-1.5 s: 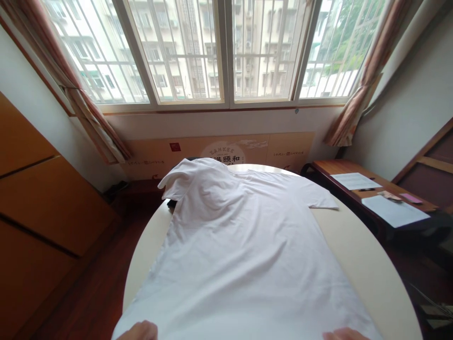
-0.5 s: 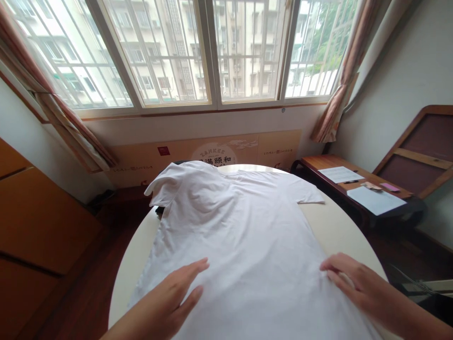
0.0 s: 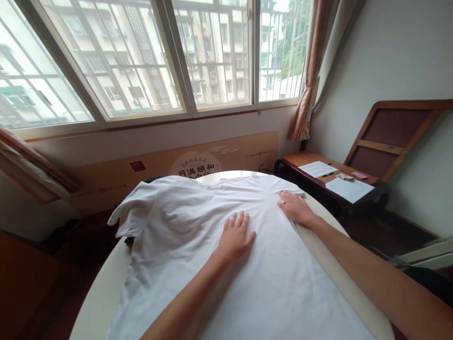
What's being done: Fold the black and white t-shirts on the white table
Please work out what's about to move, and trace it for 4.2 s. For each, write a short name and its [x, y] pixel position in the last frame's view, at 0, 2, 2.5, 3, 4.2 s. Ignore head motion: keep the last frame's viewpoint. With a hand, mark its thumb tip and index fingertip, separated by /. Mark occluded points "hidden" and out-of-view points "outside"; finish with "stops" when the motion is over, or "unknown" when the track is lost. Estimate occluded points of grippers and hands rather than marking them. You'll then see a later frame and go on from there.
white t-shirt: [219, 255] [215, 271] [214, 272] [203, 269] [240, 252]
left hand: [255, 233]/[248, 215] [223, 207]/[222, 198] [212, 206]/[210, 205] [315, 313]/[287, 266] [294, 227]/[303, 230]

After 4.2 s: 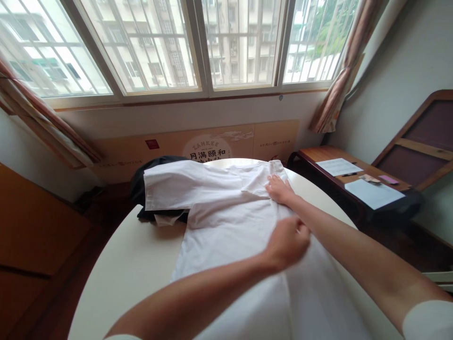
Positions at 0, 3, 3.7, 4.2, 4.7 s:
white t-shirt: [241, 241] [241, 254] [247, 239] [251, 235] [246, 235]
right hand: [267, 184]/[267, 176] [258, 209]/[264, 194] [257, 217]/[262, 199] stops

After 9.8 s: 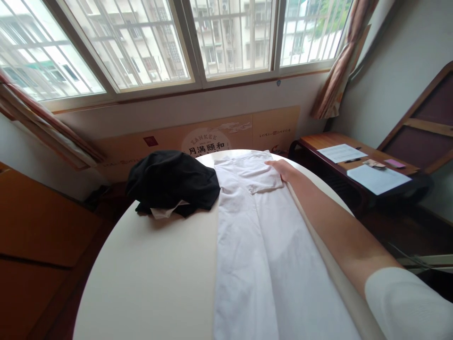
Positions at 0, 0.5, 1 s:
white t-shirt: [265, 241] [267, 234] [260, 230]

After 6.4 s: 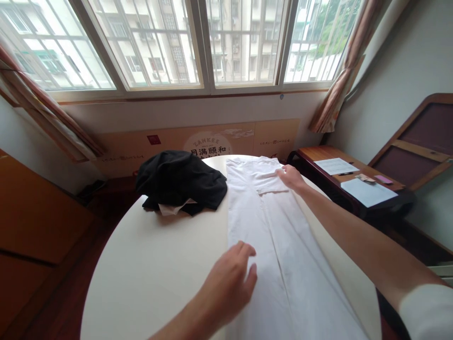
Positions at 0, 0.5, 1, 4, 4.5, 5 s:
white t-shirt: [276, 241] [269, 224] [270, 222] hidden [277, 248] [262, 206]
left hand: [251, 267]/[257, 261] [235, 226]/[235, 217] [236, 228]/[228, 214] unknown
right hand: [277, 171]/[280, 170] [272, 166]/[275, 163] [268, 161]/[271, 160] unknown

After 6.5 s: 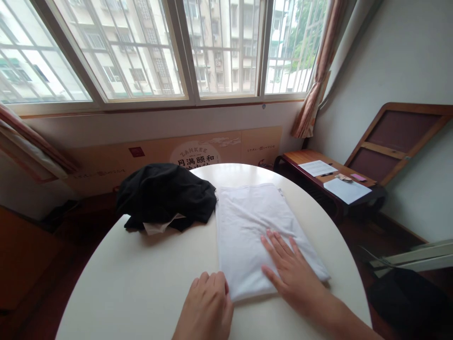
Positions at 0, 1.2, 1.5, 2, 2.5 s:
white t-shirt: [262, 238] [282, 214] [286, 209] stops
left hand: [220, 296]/[226, 305] [230, 291]/[230, 297] [230, 291]/[231, 295] [228, 288]/[229, 294] [155, 203]/[144, 191]

